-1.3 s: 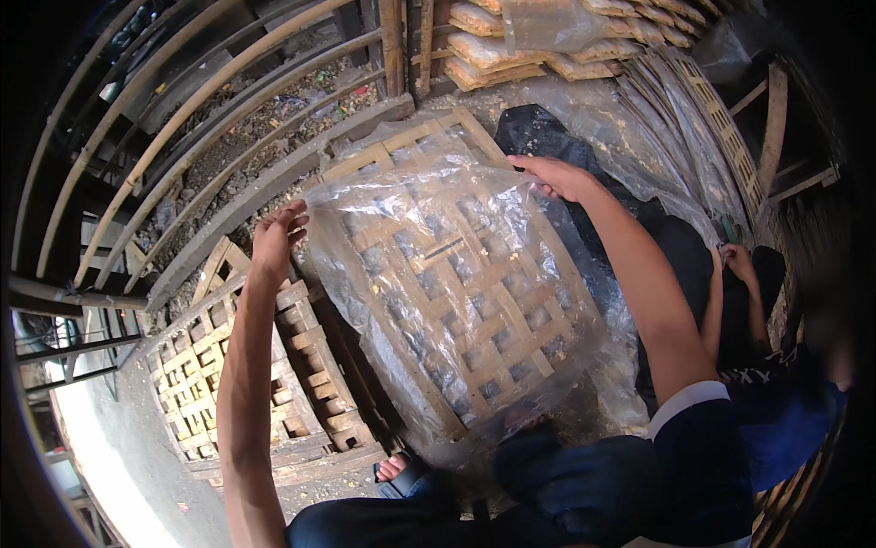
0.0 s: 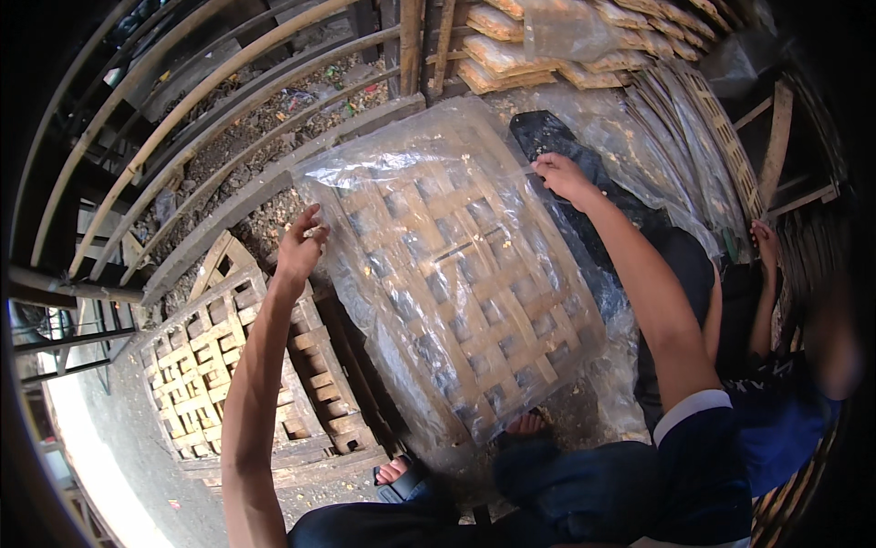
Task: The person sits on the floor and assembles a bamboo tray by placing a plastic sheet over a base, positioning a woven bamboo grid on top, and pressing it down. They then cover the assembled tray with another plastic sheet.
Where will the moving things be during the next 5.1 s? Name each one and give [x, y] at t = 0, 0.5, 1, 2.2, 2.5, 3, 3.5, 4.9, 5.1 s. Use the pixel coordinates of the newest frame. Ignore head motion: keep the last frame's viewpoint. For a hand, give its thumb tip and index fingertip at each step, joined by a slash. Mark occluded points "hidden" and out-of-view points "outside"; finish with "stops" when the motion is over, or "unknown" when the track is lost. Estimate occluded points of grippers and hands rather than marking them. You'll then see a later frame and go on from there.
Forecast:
left hand: [324, 225]/[322, 207] [335, 277]/[339, 255] [341, 312]/[348, 301] [354, 281]/[369, 264] [351, 280]/[361, 269] [339, 306]/[346, 296] [347, 329]/[353, 309] [350, 335]/[353, 324] [345, 338]/[350, 327]
right hand: [532, 165]/[536, 161] [584, 180]/[590, 171] [563, 233]/[567, 221] [507, 235]/[500, 228] [497, 228]/[491, 223] [493, 226]/[489, 225] [551, 212]/[544, 198] [497, 257]/[479, 234] [504, 203]/[491, 173]

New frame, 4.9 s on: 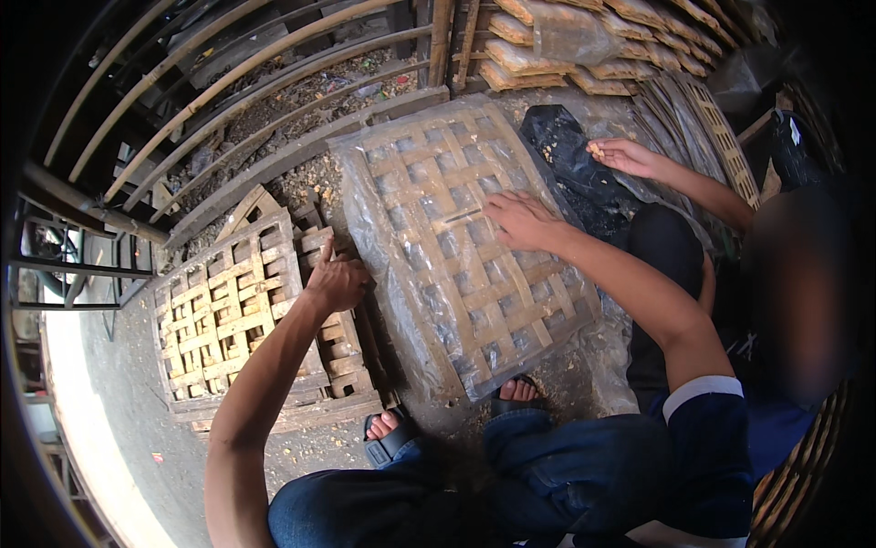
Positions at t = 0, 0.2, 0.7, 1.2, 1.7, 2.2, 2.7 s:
left hand: [361, 290]/[366, 282] [357, 293]/[363, 285] [368, 291]/[373, 283] [368, 274]/[367, 271] [363, 279]/[365, 274] [356, 286]/[355, 283] [356, 283]/[352, 280]
right hand: [503, 230]/[488, 208] [511, 178]/[501, 151] [574, 304]/[570, 288] outside/[586, 547] [610, 339]/[611, 330] [595, 264]/[597, 248] [581, 431]/[592, 411]

